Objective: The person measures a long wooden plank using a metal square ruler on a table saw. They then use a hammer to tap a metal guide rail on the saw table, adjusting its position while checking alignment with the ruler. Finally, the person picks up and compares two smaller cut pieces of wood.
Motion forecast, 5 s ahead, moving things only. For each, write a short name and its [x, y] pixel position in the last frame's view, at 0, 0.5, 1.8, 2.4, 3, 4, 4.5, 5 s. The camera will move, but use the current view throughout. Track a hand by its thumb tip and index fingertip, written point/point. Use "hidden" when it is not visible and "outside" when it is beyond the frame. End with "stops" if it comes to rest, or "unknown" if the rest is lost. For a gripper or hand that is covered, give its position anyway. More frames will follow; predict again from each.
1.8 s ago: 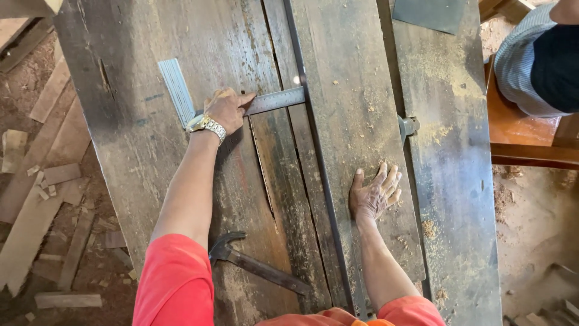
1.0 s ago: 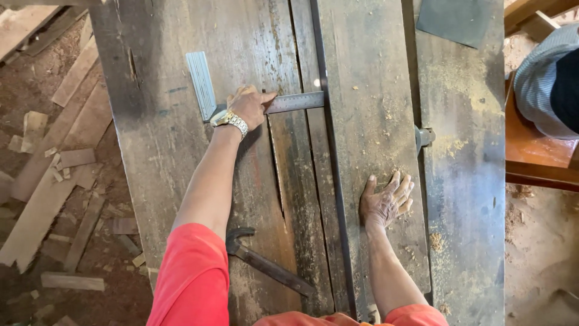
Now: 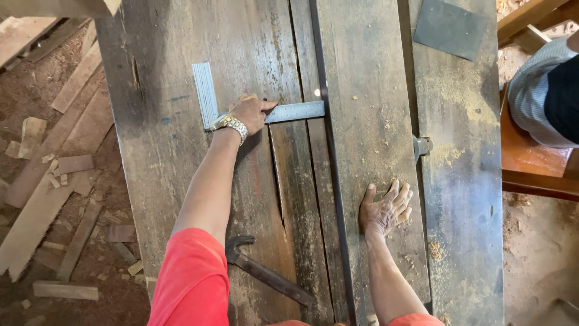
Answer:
metal try square ruler: [273, 114] [271, 112] [219, 152] [282, 163] stops
metal T-handle of guide rail clamp: hidden hidden hidden hidden [346, 293] [342, 292] [344, 294] [354, 304]
left hand: [263, 118]/[277, 104] [262, 116]/[278, 103] [217, 163]/[211, 146] [382, 270]/[381, 262] [371, 278]/[370, 265] [366, 276]/[366, 270] stops
right hand: [371, 186]/[397, 180] [369, 186]/[396, 180] [366, 182]/[394, 174] [390, 199]/[398, 190] [357, 315]/[352, 309] [350, 297]/[339, 290] [350, 295]/[338, 294] [350, 306]/[361, 296]

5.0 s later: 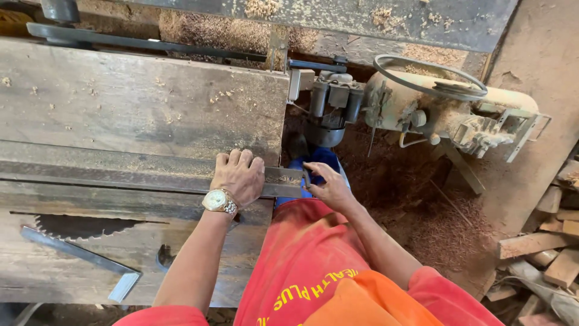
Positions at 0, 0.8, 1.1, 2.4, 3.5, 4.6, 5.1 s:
right hand: [307, 184]/[307, 163] [306, 184]/[304, 167] [311, 173]/[310, 170] [307, 172]/[305, 182] [304, 181]/[302, 169] [306, 168]/[307, 177] [307, 156]/[304, 180]

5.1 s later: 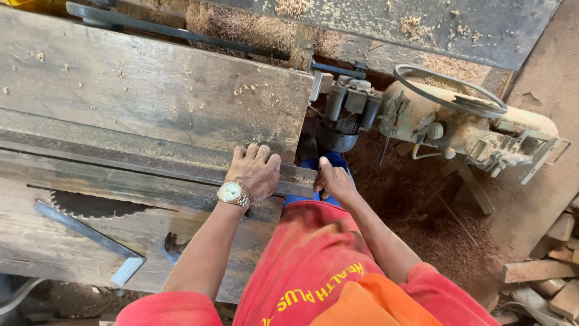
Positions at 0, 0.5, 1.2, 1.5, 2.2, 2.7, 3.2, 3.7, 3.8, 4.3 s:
metal T-handle of guide rail clamp: [319, 177] [319, 177] [319, 175] [321, 179] [319, 179] [319, 178] [318, 180] [284, 176] stops
left hand: [277, 168]/[272, 164] [277, 170]/[273, 164] [275, 165]/[271, 161] [275, 166]/[272, 159] [275, 167]/[272, 159] [276, 167]/[272, 160] [275, 167]/[271, 162] [263, 158]/[260, 156] [251, 154]/[248, 146] [279, 258]/[281, 239]
right hand: [324, 159]/[319, 183] [322, 157]/[317, 178] [326, 166]/[325, 165] [320, 184]/[318, 160] [322, 176]/[318, 160] [317, 177]/[317, 164] [313, 186]/[316, 167] [348, 183]/[348, 167] [371, 182]/[370, 175] [344, 159]/[353, 157]

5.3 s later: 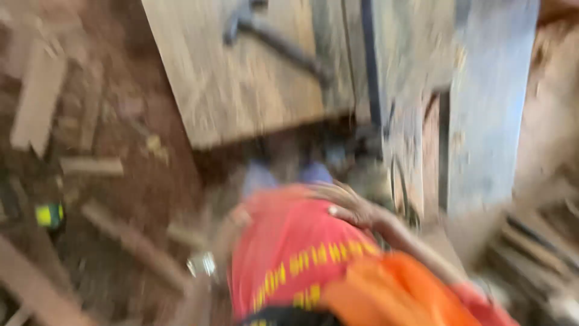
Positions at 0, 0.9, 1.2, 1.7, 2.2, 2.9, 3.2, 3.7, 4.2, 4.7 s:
left hand: [247, 227]/[261, 216] [220, 137]/[214, 132] [227, 31]/[220, 27] outside outside outside outside outside stops
right hand: [333, 215]/[326, 198] [360, 83]/[364, 79] [361, 27]/[385, 13] [352, 32]/[368, 13] stops

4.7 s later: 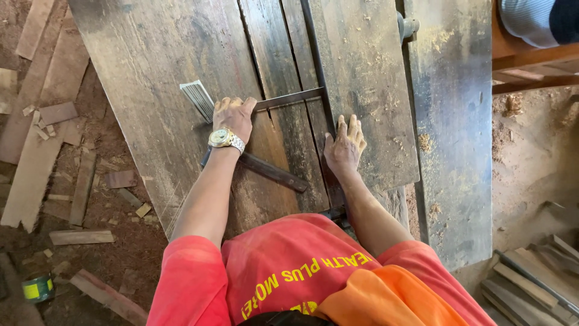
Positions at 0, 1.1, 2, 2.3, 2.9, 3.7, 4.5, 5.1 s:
metal try square ruler: [264, 105] [265, 105] [265, 101] [208, 41] outside outside outside [114, 102]
left hand: [244, 109]/[250, 107] [245, 109]/[250, 106] [246, 105]/[253, 100] [203, 75]/[202, 54] outside outside outside [129, 129]/[120, 118]
right hand: [328, 135]/[344, 116] [328, 135]/[344, 115] [330, 133]/[346, 113] [323, 128]/[340, 108] [320, 121]/[335, 101] [319, 114]/[335, 96] [321, 108]/[337, 88] [326, 115]/[344, 95]

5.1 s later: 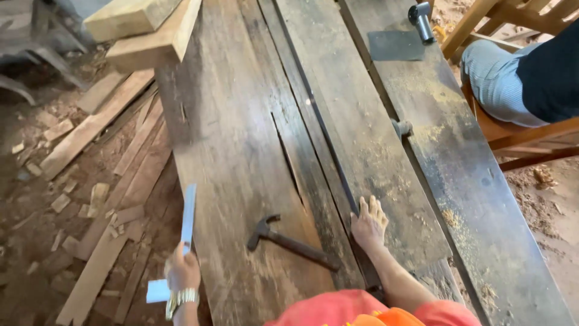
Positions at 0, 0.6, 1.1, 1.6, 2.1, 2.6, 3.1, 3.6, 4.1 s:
metal try square ruler: [187, 231] outside outside outside outside [49, 229] [115, 173] [200, 122] [88, 24]
left hand: [191, 251]/[184, 242] outside outside unknown
right hand: [352, 217]/[363, 199] [429, 267]/[422, 266] outside [313, 230]/[318, 223] [314, 206]/[327, 189] [172, 231]/[178, 223] [165, 198]/[183, 195] [237, 155]/[249, 157] [227, 86]/[241, 86]

